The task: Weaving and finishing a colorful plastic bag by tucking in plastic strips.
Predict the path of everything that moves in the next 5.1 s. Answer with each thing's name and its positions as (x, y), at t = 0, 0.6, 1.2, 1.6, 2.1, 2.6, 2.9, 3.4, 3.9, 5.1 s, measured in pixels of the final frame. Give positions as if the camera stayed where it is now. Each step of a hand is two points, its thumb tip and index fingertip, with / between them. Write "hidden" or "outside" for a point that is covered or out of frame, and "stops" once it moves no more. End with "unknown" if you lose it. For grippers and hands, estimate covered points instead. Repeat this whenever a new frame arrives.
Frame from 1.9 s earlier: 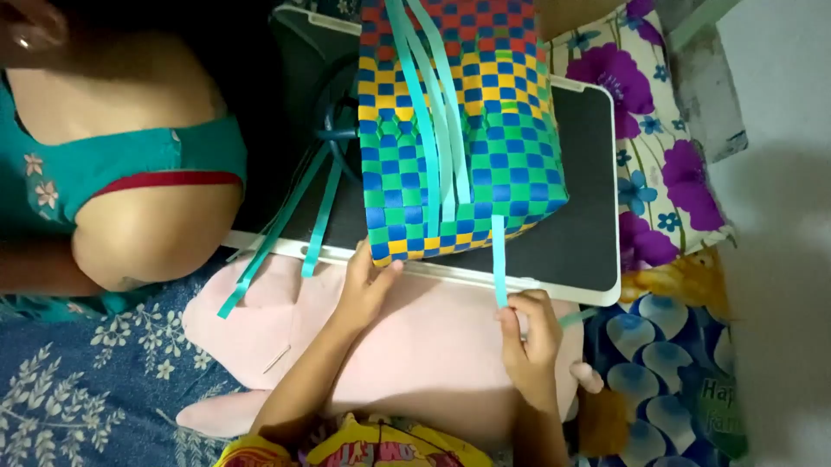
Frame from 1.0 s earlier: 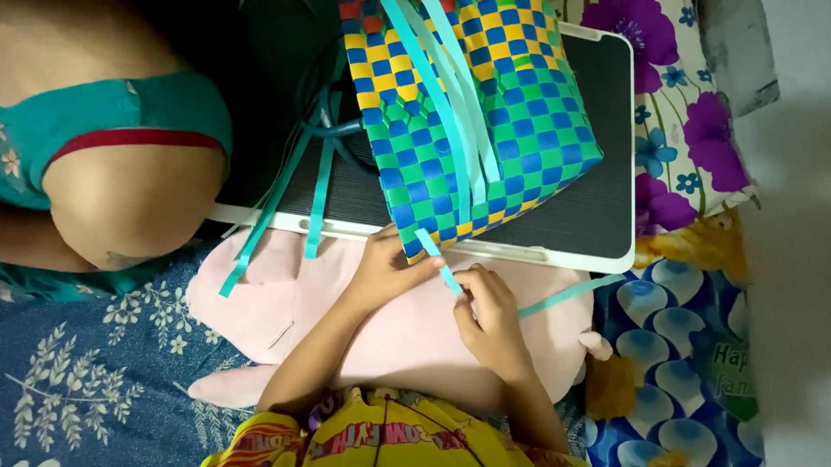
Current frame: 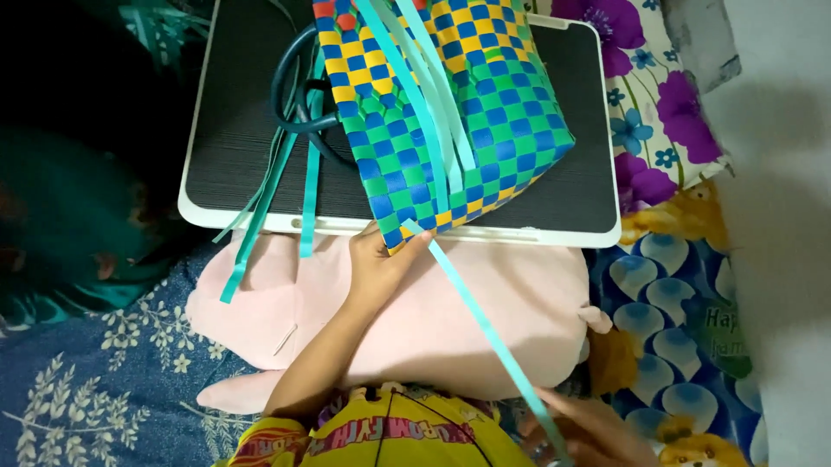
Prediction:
colorful checkered woven plastic bag: (439, 104) (434, 113) (459, 66) (461, 64) (450, 42) (437, 37) (435, 39) (430, 43) (429, 53) (438, 52)
light turquoise plastic strip: (491, 337) (485, 317) (502, 245) (524, 191) (522, 246) (476, 179) (480, 173) (492, 251) (470, 270) (486, 228)
left hand: (425, 234)/(421, 243) (431, 240)/(421, 234) (473, 223)/(419, 256) (463, 175)/(443, 189) (449, 136)/(448, 119) (443, 125)/(450, 141) (446, 139)/(447, 169) (421, 125)/(417, 152) (421, 142)/(415, 174) (437, 160)/(438, 177)
right hand: (546, 422)/(522, 374) (491, 287)/(482, 276) (467, 235)/(479, 243) (525, 188)/(514, 183) (498, 181)/(498, 200) (481, 177)/(481, 205) (480, 170)/(475, 199) (468, 200)/(470, 230) (460, 213)/(460, 231) (477, 195)/(480, 214)

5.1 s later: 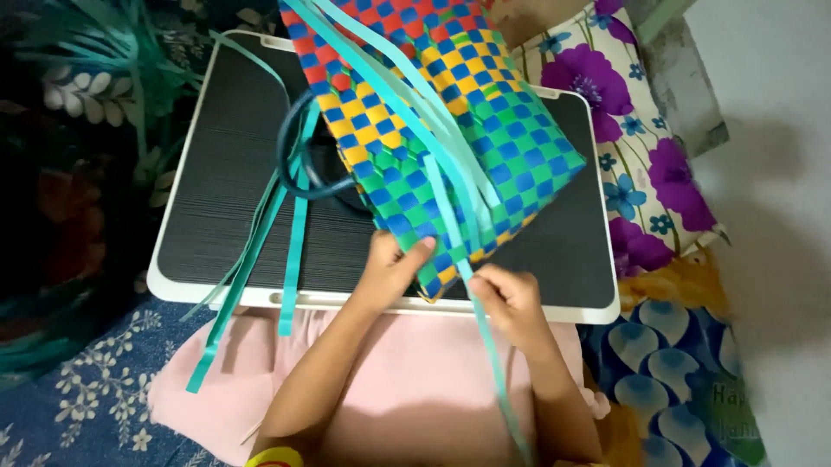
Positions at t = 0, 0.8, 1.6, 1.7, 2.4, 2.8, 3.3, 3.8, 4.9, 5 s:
light turquoise plastic strip: (480, 315) (476, 283) (471, 245) (468, 240) (453, 200) (453, 185) (427, 162) (425, 158) (410, 165) (410, 165)
left hand: (429, 239)/(430, 257) (441, 246)/(449, 246) (449, 250)/(456, 250) (449, 250)/(458, 250) (451, 248)/(458, 248) (450, 248)/(457, 251) (447, 246)/(454, 255) (450, 251)/(456, 260) (451, 252)/(457, 253) (452, 253)/(456, 261)
right hand: (471, 279)/(474, 299) (469, 311)/(478, 322) (487, 290)/(489, 317) (494, 296)/(507, 326) (487, 297)/(494, 312) (487, 293)/(494, 314) (500, 295)/(500, 320) (486, 274)/(484, 295) (519, 292)/(497, 275) (525, 292)/(501, 278)

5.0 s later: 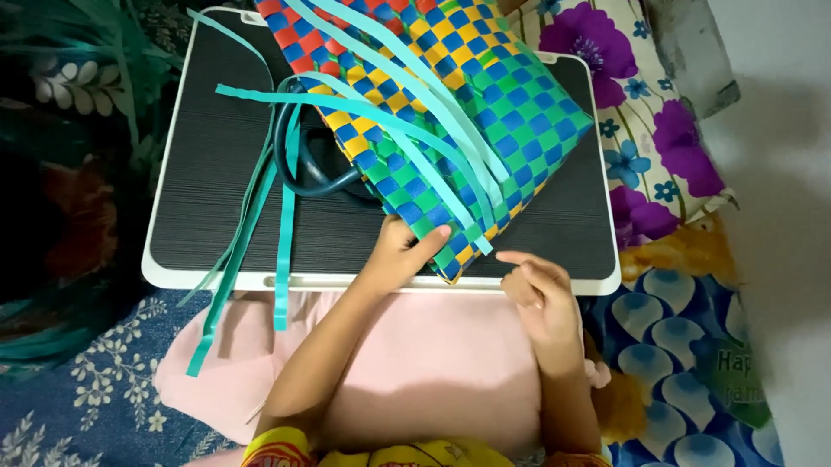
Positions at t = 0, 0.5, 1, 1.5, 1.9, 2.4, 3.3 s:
light turquoise plastic strip: (400, 140) (401, 138) (417, 140) (416, 138) (412, 137) (385, 137) (396, 140)
left hand: (447, 229)/(451, 238) (449, 232)/(455, 236) (451, 231)/(456, 241) (453, 229)/(458, 240) (447, 228)/(452, 242) (441, 229)/(447, 243) (440, 219)/(459, 218)
right hand: (523, 266)/(499, 253) (536, 273)/(495, 247) (535, 283)/(490, 248) (551, 291)/(489, 249) (550, 295)/(483, 245) (541, 297)/(478, 240) (525, 298)/(469, 243)

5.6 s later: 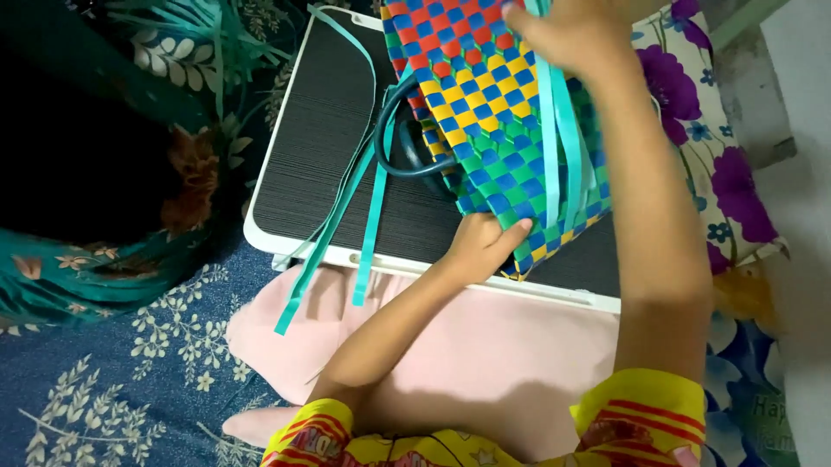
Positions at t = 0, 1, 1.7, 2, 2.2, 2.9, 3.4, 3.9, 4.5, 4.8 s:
colorful checkered woven plastic bag: (504, 123) (535, 123) stops
light turquoise plastic strip: (364, 135) (364, 135) (361, 124) (360, 137) (349, 136) (351, 140) (355, 145) (485, 147) (698, 354) (678, 329)
left hand: (527, 223)/(526, 228) (458, 204)/(453, 235) (344, 190)/(334, 179) (324, 190)/(330, 179) (326, 177)/(331, 172) (354, 160)/(346, 151) (363, 153)/(351, 148) (491, 238)/(467, 224) (585, 414)/(599, 399) (579, 344)/(564, 334)
right hand: (514, 1)/outside (659, 127)/(645, 108) (584, 125)/(584, 93) (589, 125)/(582, 102) (592, 128)/(585, 120) (560, 116)/(562, 104) (562, 118)/(563, 105) (639, 155)/(597, 119) outside (818, 240)/(783, 216)

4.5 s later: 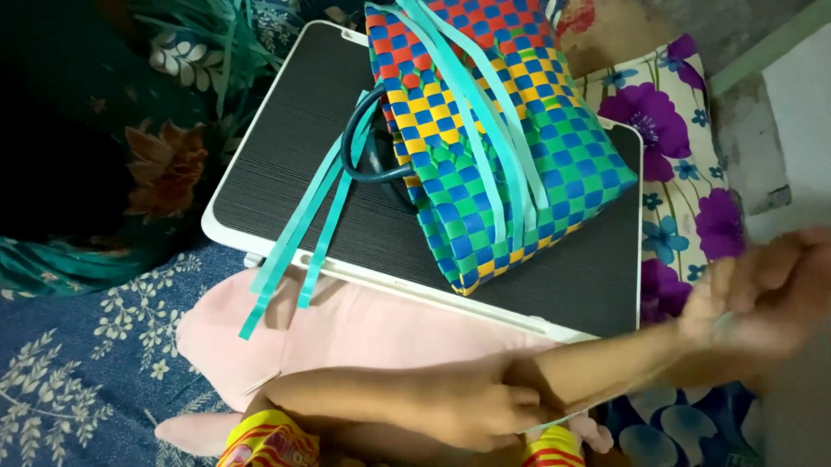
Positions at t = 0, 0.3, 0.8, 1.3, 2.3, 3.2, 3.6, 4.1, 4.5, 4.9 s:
light turquoise plastic strip: (636, 383) (621, 356) (519, 330) (507, 342) (505, 345) (516, 351) (521, 349) (513, 300) (489, 279) (500, 287)
left hand: (517, 436)/(535, 422) (510, 357)/(501, 348) (464, 261)/(429, 281) (465, 253)/(457, 270) (465, 254)/(456, 273) (468, 249)/(458, 274) (478, 259)/(453, 278) (461, 249)/(444, 272) stops
right hand: (810, 271)/(809, 240) (757, 270)/(725, 244) (531, 257)/(520, 272) (487, 268)/(491, 311) (488, 255)/(495, 304) (502, 261)/(488, 293) (509, 270)/(496, 291) (511, 293)/(502, 308) (487, 266)/(477, 282) (495, 299)/(510, 322)

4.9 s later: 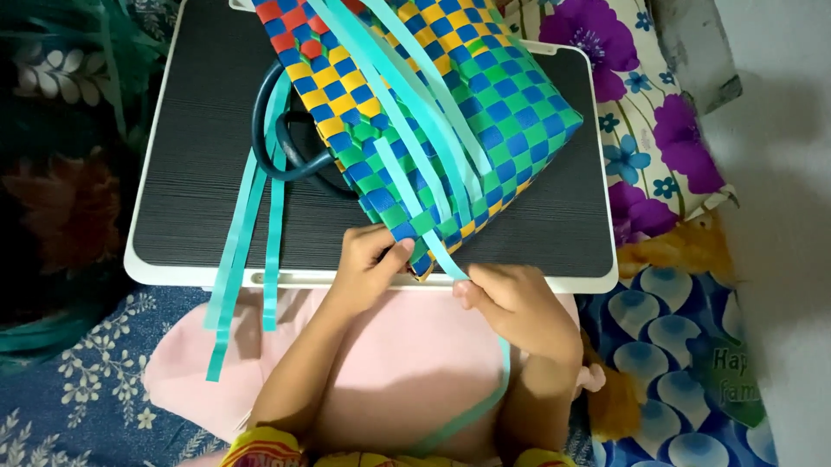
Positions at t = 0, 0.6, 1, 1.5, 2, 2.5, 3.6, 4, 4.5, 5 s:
light turquoise plastic strip: (460, 275) (462, 259) (448, 241) (436, 244) (437, 252) (436, 244) (431, 242) (413, 201) (396, 173) (388, 156)
right hand: (460, 283)/(481, 303) (466, 263)/(477, 305) (455, 242)/(461, 290) (438, 243)/(436, 289) (443, 255)/(434, 291) (439, 263)/(442, 298) (442, 280)/(453, 299) (453, 273)/(470, 292) (456, 283)/(468, 311) (463, 294)/(493, 309)

